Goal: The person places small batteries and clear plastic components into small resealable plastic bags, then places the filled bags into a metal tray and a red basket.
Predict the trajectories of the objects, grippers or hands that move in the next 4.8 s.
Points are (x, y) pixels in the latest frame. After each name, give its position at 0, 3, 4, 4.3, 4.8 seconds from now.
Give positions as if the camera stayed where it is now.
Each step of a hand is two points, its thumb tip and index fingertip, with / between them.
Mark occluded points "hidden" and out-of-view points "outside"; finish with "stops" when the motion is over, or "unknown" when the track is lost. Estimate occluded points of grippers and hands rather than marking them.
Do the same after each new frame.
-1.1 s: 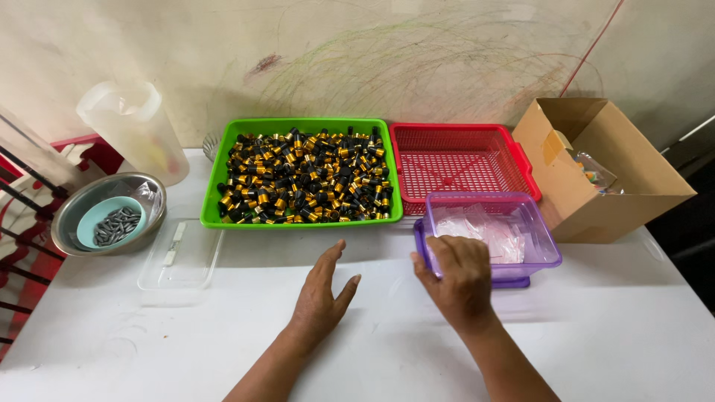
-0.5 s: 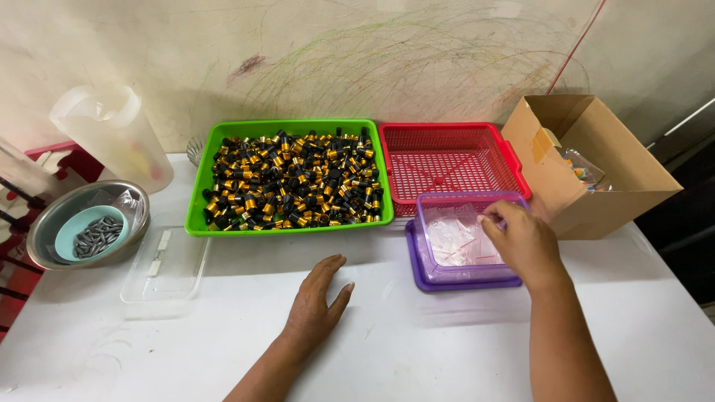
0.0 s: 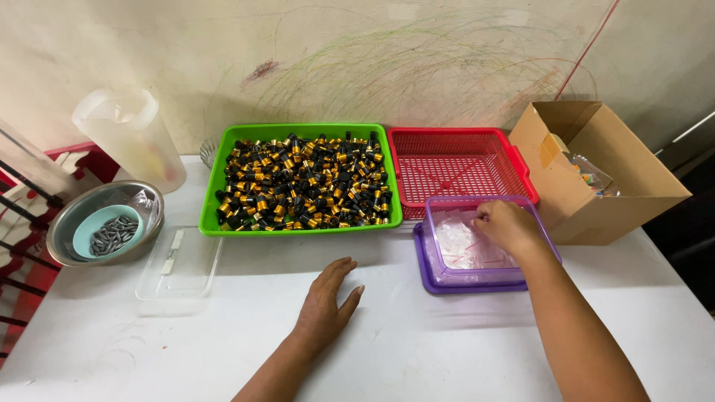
small clear zip bag: hidden (413, 245) (361, 248) (386, 256) (386, 256)
purple plastic container with lid underneath: (485, 242) (502, 243) (512, 245) stops
left hand: (360, 289)/(356, 264) (347, 287)/(353, 261) (353, 258)/(350, 260) (376, 263)/(374, 258) (377, 264)/(376, 259)
right hand: (477, 221)/(478, 227) (414, 254)/(410, 250) (350, 309)/(350, 311) unknown

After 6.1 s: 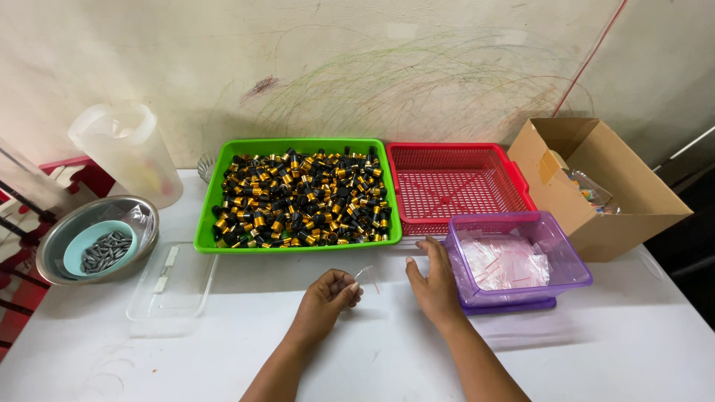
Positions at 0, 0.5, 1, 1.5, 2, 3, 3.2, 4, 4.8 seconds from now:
small clear zip bag: (365, 280) (366, 281) (359, 291) (359, 287) (364, 293) (351, 297) (353, 291) (351, 290) (357, 291)
right hand: (412, 261)/(416, 245) (413, 258)/(430, 233) (370, 280)/(364, 283) (374, 280)/(371, 274) (372, 272)/(386, 295) (365, 289)/(359, 294) (367, 285)/(360, 301) (364, 285)/(371, 307) (368, 289)/(365, 306)

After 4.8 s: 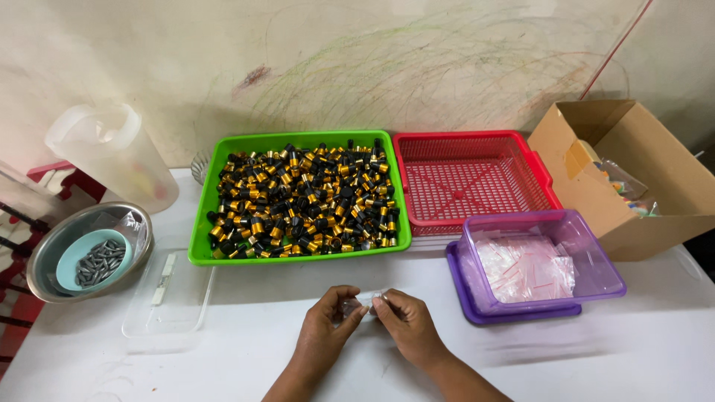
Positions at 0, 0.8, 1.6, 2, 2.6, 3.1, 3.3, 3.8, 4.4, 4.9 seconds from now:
small clear zip bag: (363, 301) (362, 304) (383, 301) (377, 311) (371, 298) (368, 299) (368, 298) (363, 296) stops
black and gold battery-like cylinder: hidden hidden hidden hidden hidden hidden (327, 213) (402, 265) (420, 261) (397, 274)
left hand: (364, 310)/(359, 294) (365, 312)/(360, 294) (394, 316)/(388, 282) (392, 318)/(381, 287) (388, 305)/(376, 289) (386, 304)/(378, 290) (386, 304)/(377, 288) (385, 303)/(370, 281) stops
right hand: (375, 301)/(372, 319) (375, 301)/(370, 315) (383, 300)/(380, 299) (380, 304)/(373, 309) (374, 265)/(368, 268) (326, 229)/(324, 216) (326, 220)/(322, 206) (398, 276)/(404, 265) (421, 266)/(419, 259) (402, 285)/(399, 266)

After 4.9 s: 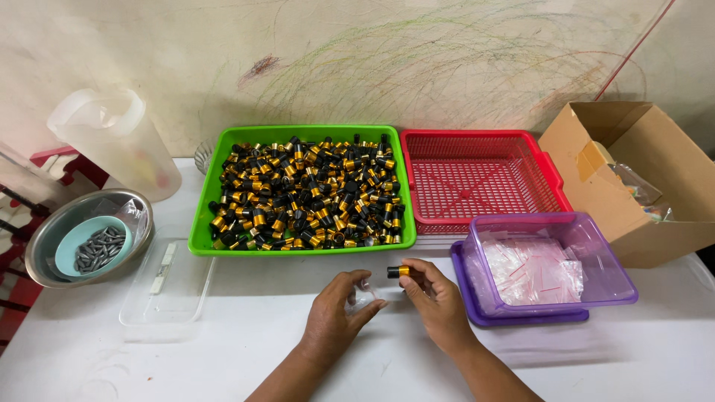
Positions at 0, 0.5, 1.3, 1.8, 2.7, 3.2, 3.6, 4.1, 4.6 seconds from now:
small clear zip bag: (362, 295) (367, 301) (370, 301) (374, 306) (376, 300) (376, 295) (379, 297) (381, 297) (387, 292)
black and gold battery-like cylinder: (399, 271) (389, 284) (376, 296) (369, 301) (374, 299) (369, 300) (373, 303) (378, 303) (381, 296)
left hand: (383, 304)/(369, 276) (386, 311)/(374, 278) (387, 309)/(377, 283) (380, 314)/(380, 288) (367, 287)/(370, 272) (364, 285)/(360, 270) (366, 287)/(366, 274) (387, 316)/(381, 289) (383, 311)/(378, 286)
right hand: (403, 282)/(401, 263) (392, 297)/(393, 279) (382, 303)/(384, 294) (375, 313)/(376, 303) (397, 291)/(383, 289) (389, 296)/(380, 294) (393, 293)/(379, 293) (400, 289)/(384, 291) (404, 285)/(387, 287)

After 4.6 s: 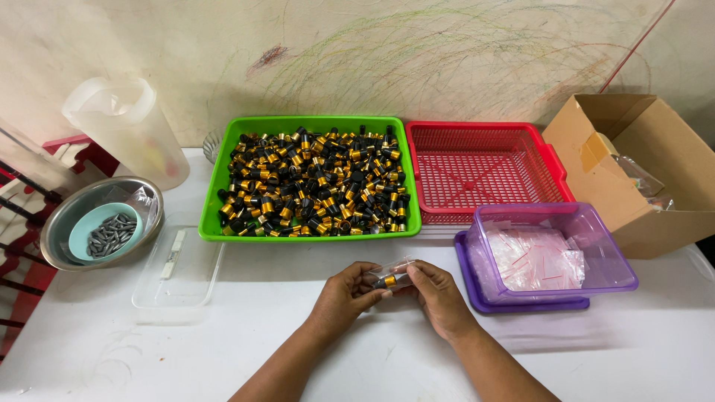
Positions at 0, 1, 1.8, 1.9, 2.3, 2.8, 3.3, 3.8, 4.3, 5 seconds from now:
left hand: (388, 296)/(383, 272) (386, 289)/(384, 278) (384, 286)/(384, 277) (384, 287)/(384, 277) (388, 287)/(388, 278) (379, 279)/(382, 279) (376, 275)/(381, 278) (386, 286)/(386, 280) (386, 286)/(387, 285) (386, 286)/(385, 286)
right hand: (409, 269)/(392, 271) (411, 266)/(392, 270) (399, 277)/(397, 271) (400, 277)/(398, 270) (392, 283)/(390, 280) (396, 278)/(390, 276) (400, 275)/(400, 274) (395, 283)/(396, 283) (390, 286)/(390, 287) (388, 288)/(388, 291)

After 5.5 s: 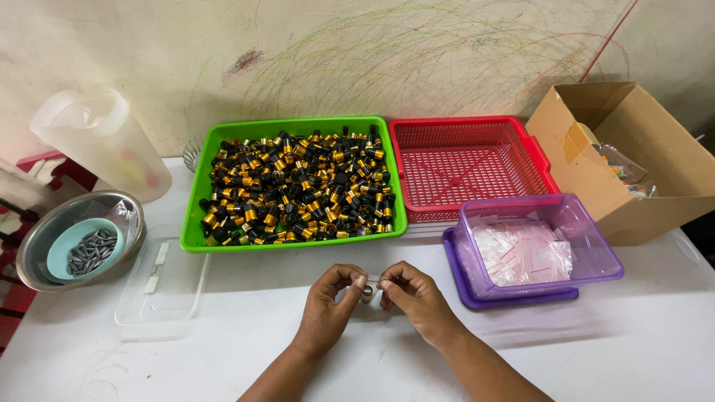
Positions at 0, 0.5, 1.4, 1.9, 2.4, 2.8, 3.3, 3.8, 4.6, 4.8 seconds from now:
small clear zip bag: (371, 288) (375, 281) (365, 275) stops
larger clear plastic bag: hidden hidden hidden (509, 236) (523, 239) (540, 234) (556, 229) (557, 229) (542, 231) (535, 229)
left hand: (363, 280)/(360, 284) (352, 274)/(354, 267) (358, 275)/(361, 279) stops
right hand: (381, 286)/(383, 289) (392, 276)/(392, 279) (505, 279)/(501, 225) (526, 252)/(503, 236) (533, 243)/(529, 215) (544, 228)/(538, 214) (558, 212)/(549, 196) (561, 215)/(559, 209) (556, 210)/(541, 210) (558, 210)/(546, 205)

